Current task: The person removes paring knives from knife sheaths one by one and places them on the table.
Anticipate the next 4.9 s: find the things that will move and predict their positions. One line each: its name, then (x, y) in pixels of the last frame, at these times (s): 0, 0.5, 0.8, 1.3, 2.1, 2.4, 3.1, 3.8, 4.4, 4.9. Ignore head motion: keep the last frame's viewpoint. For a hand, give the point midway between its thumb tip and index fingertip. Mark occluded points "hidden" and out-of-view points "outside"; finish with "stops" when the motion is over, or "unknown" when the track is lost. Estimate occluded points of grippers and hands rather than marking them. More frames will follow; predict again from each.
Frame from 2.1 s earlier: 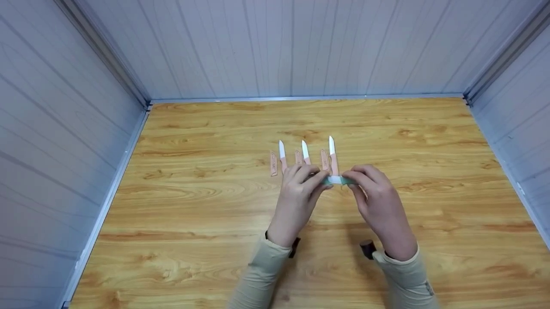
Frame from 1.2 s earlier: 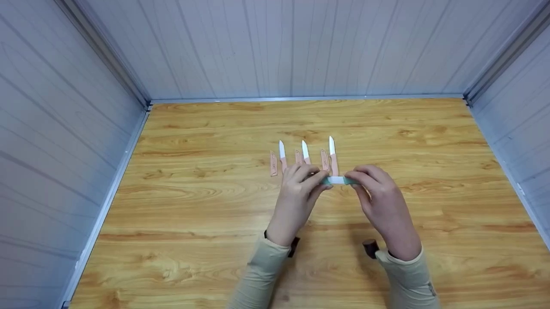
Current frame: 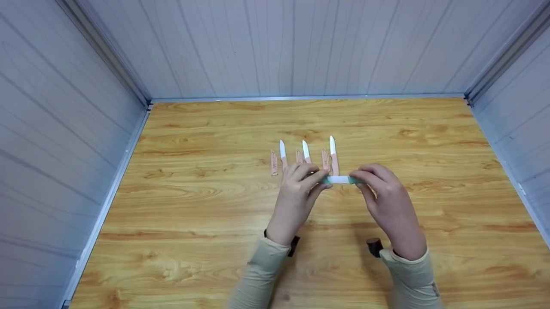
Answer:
green-handled paring knife: (350, 179) (350, 179) (351, 179) (357, 178) (361, 176) (360, 175) (354, 176) (351, 181) (353, 177) (358, 177)
green knife sheath: (325, 180) (324, 180) (324, 180) (320, 177) (316, 176) (316, 174) (312, 177) (313, 178) (323, 179) (330, 185)
left hand: (328, 177) (327, 177) (327, 177) (321, 174) (319, 173) (318, 171) (314, 175) (317, 176) (320, 174) (327, 181)
right hand: (350, 178) (351, 178) (351, 178) (357, 177) (361, 176) (358, 177) (350, 177) (343, 180) (345, 171) (351, 170)

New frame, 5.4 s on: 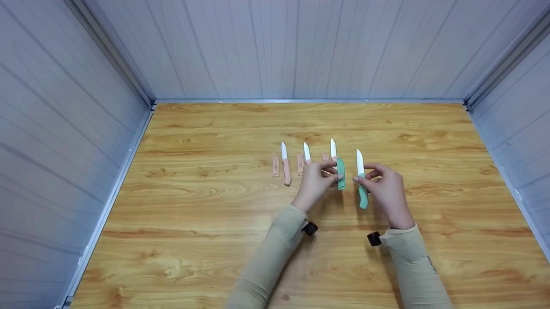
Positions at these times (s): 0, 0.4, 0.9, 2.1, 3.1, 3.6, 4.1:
green-handled paring knife: (362, 178) (363, 173) (364, 166) (363, 162) stops
green knife sheath: (341, 173) (346, 166) (347, 162) stops
left hand: (337, 169) (342, 162) (343, 158) stops
right hand: (355, 170) (357, 165) (358, 160) stops

